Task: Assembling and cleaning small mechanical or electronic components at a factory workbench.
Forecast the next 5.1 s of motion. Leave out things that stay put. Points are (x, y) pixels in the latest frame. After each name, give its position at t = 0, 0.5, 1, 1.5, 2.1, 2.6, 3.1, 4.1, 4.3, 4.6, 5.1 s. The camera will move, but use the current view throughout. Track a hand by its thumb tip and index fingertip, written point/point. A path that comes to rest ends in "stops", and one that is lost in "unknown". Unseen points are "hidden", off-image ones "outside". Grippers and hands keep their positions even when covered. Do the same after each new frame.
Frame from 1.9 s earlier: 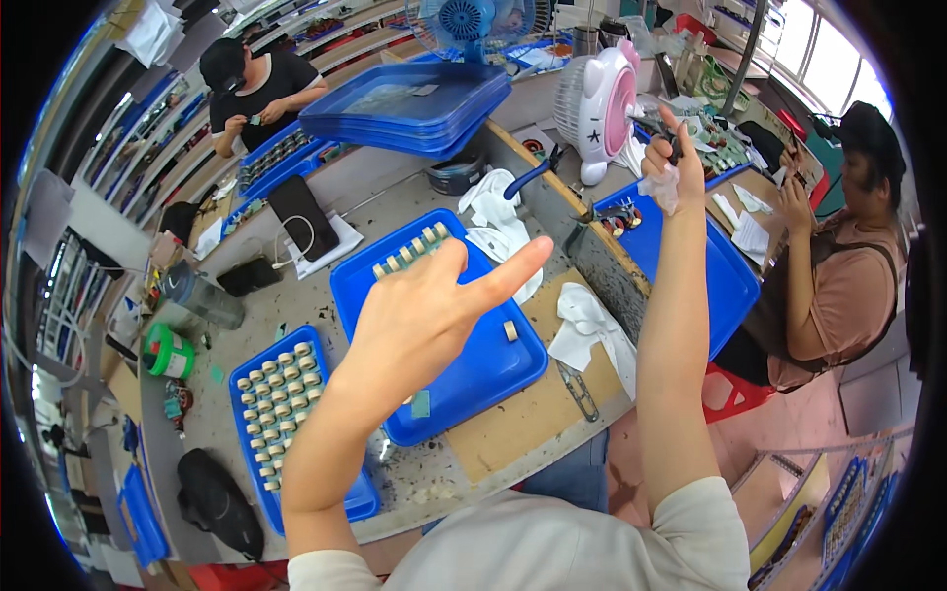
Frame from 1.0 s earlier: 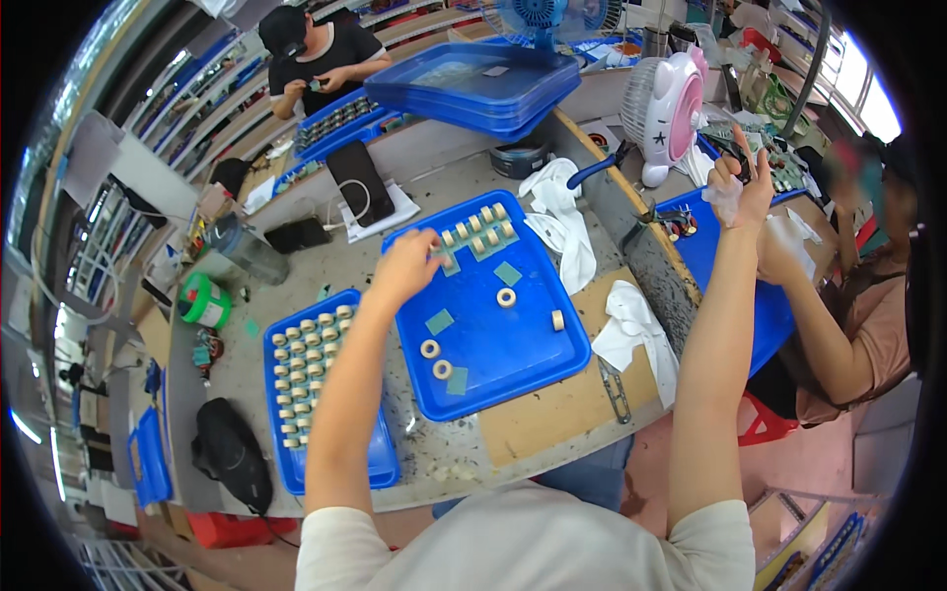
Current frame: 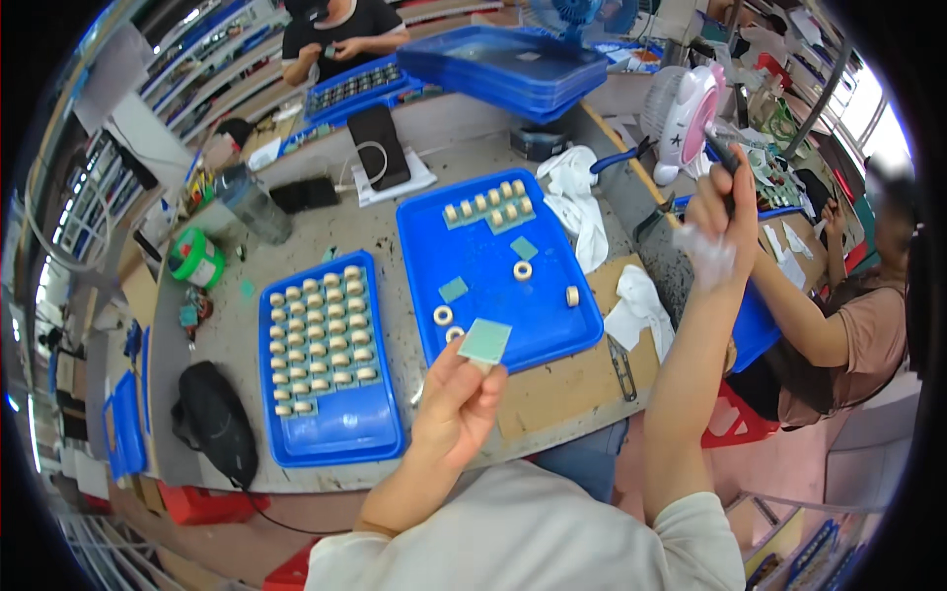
black cone-shaped glue bag: (724, 160) (563, 446) (523, 440) (530, 442) (539, 436) (561, 451) (537, 443) (549, 438) (552, 432) (583, 434) (626, 396)
cream ring on green plate: (484, 346) (503, 376) (497, 397) (496, 407) (500, 407) (498, 385) (502, 383) (514, 408) (519, 404) (509, 390) (336, 415)
left hand: (466, 369)/(474, 333) (504, 408)/(475, 372) (507, 434)/(469, 392) (494, 436)/(469, 392) (460, 416)/(499, 393) (460, 385)/(484, 371) (491, 408)/(481, 370) (476, 410)/(512, 387) (478, 401)/(524, 384) (467, 381)/(510, 389) (343, 420)/(328, 413)
right hand: (741, 172)/(721, 147) (535, 464)/(565, 447) (499, 467)/(515, 447) (508, 465)/(528, 446) (516, 457)/(539, 442) (537, 483)/(571, 459) (518, 476)/(546, 455) (528, 462)/(556, 446) (531, 459)/(557, 442) (555, 465)/(592, 443) (636, 403)/(632, 394)

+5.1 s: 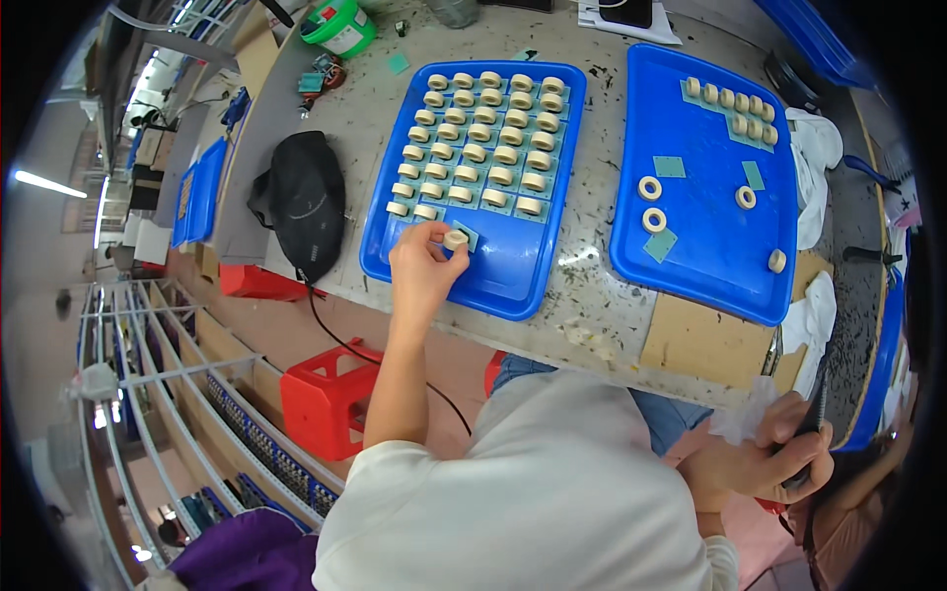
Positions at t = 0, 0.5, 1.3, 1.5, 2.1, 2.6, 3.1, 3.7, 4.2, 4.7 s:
black cone-shaped glue bag: (811, 436) (813, 426) (808, 434) (811, 420) (754, 437) (739, 414) (744, 417) (753, 443) (750, 444) (746, 402)
cream ring on green plate: (459, 238) (456, 215) stops
cream ring on green plate: (738, 126) (738, 126) (730, 123) (752, 148) (765, 341) (748, 355) (764, 364) (768, 348) (756, 318) (756, 342)
left hand: (466, 247)/(450, 232) (461, 219)/(443, 210) (729, 139)/(727, 117) (743, 147)/(744, 131) (735, 363)/(732, 307) (717, 398)/(720, 323) (734, 369)/(733, 339) (724, 319)/(744, 317) (720, 305)/(727, 280) (723, 367)/(728, 304)
right hand: (815, 452)/(814, 436) (817, 442)/(821, 430) (817, 463)/(839, 431) (799, 414)/(839, 414) (714, 444)/(778, 451) (707, 423)/(744, 433) (707, 422)/(757, 434) (710, 450)/(769, 457) (704, 453)/(767, 461) (709, 409)/(754, 421)

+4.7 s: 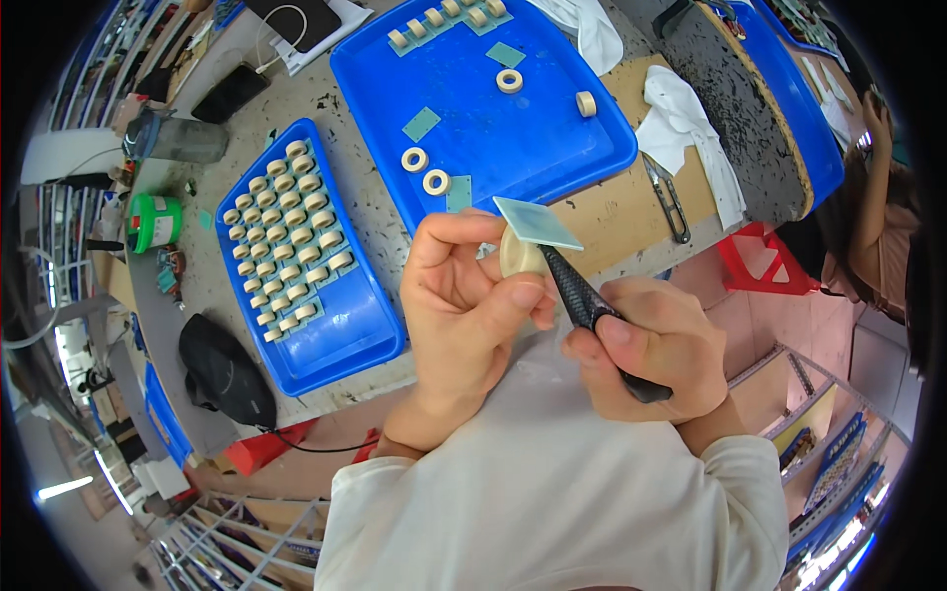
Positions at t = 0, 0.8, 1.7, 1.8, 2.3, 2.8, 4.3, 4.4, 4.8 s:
black cone-shaped glue bag: (586, 304) (594, 316) (697, 266) (696, 268) (699, 276) (724, 227) (721, 287) (751, 276) (747, 272)
cream ring on green plate: (527, 244) (521, 254) (330, 300) (327, 298) hidden hidden (324, 301) stops
cream ring on green plate: (398, 40) (398, 40) (398, 40) (398, 40) (383, 45) (405, 51) (457, 207) (464, 210) (505, 225)
left hand: (534, 287)/(489, 226) (470, 255)/(530, 234) (339, 304)/(321, 300) (336, 301)/(319, 298) (395, 65)/(381, 44) (415, 74)/(398, 44) (454, 247)/(432, 200) (459, 248)/(438, 202) (504, 273)/(475, 217)
right hand: (556, 338)/(597, 326) (579, 350)/(627, 339) (712, 285)/(724, 267) (707, 289)/(723, 272) (765, 299)/(710, 257) (715, 236)/(722, 214) (772, 299)/(662, 138) (791, 274)/(662, 128) (777, 270)/(697, 155)

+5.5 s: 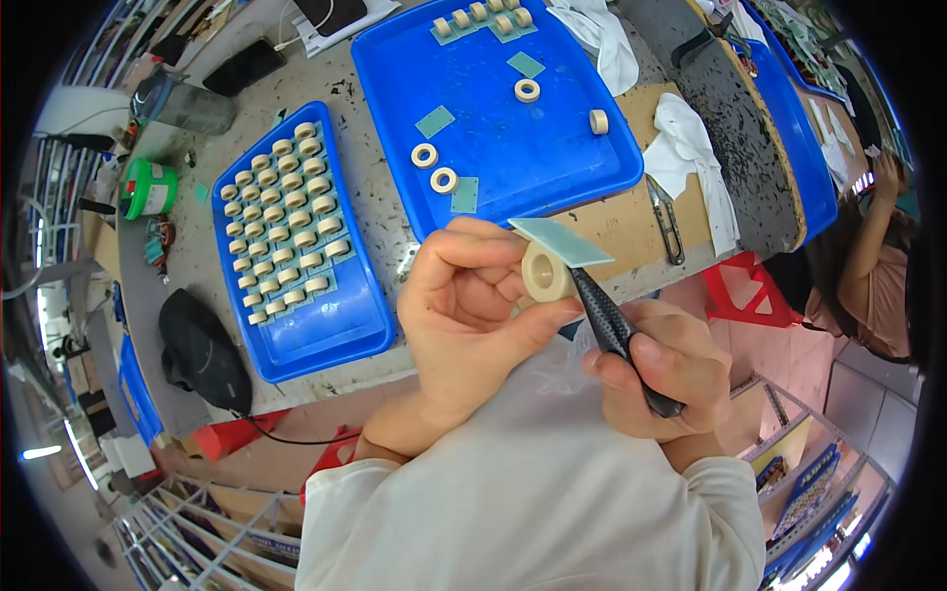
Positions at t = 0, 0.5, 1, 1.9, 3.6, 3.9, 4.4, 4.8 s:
black cone-shaped glue bag: (613, 331) (615, 330) (617, 319) (648, 368) (716, 323) (702, 284) (712, 276) (694, 260)
cream ring on green plate: (552, 263) (554, 262) (572, 264) (524, 234) (502, 242) (349, 297) (346, 273) (343, 274)
left hand: (566, 316)/(513, 255) (552, 314)/(512, 250) (509, 292)/(536, 261) (511, 273)/(515, 202) (491, 272)/(485, 243) (356, 305)/(340, 294) (353, 277)/(336, 272) (558, 365)/(535, 282)
right hand: (571, 362)/(623, 347) (578, 361)/(628, 348) (587, 350)/(642, 339) (603, 408)/(682, 382) (711, 358)/(718, 338) (720, 299)/(727, 298) (727, 292)/(738, 282) (688, 284)/(723, 269)

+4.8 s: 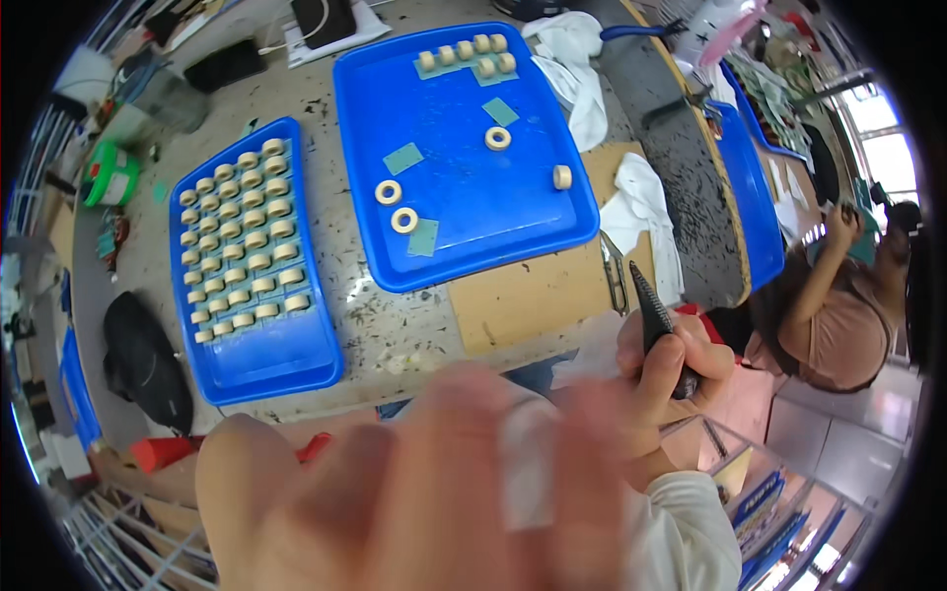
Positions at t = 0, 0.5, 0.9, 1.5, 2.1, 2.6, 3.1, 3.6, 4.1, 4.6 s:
black cone-shaped glue bag: (657, 325) (711, 283) (668, 163) (566, 132) (550, 107) (542, 122) (545, 113) (539, 113) (535, 128) (553, 129)
cream ring on green plate: (506, 64) (506, 64) (506, 64) (510, 60) (470, 124) (419, 219) (432, 335) (531, 350) (564, 347) (581, 335)
left hand: (537, 431)/(531, 363) (716, 397)/(718, 343) (484, 240)/(489, 220) (497, 72)/(501, 52) (463, 122)/(467, 103) (428, 239)/(404, 203) (453, 332)/(449, 310) (528, 364)/(532, 341) (565, 358)/(569, 332) (565, 347)/(567, 317)
right hand: (648, 347)/(683, 336) (702, 329)/(706, 300) (721, 179)/(684, 135) (600, 126)/(562, 108) (573, 113)/(552, 87) (558, 119)/(548, 106) (557, 112)/(548, 98) (553, 105)/(544, 93) (550, 120)/(541, 107) (575, 120)/(549, 116)

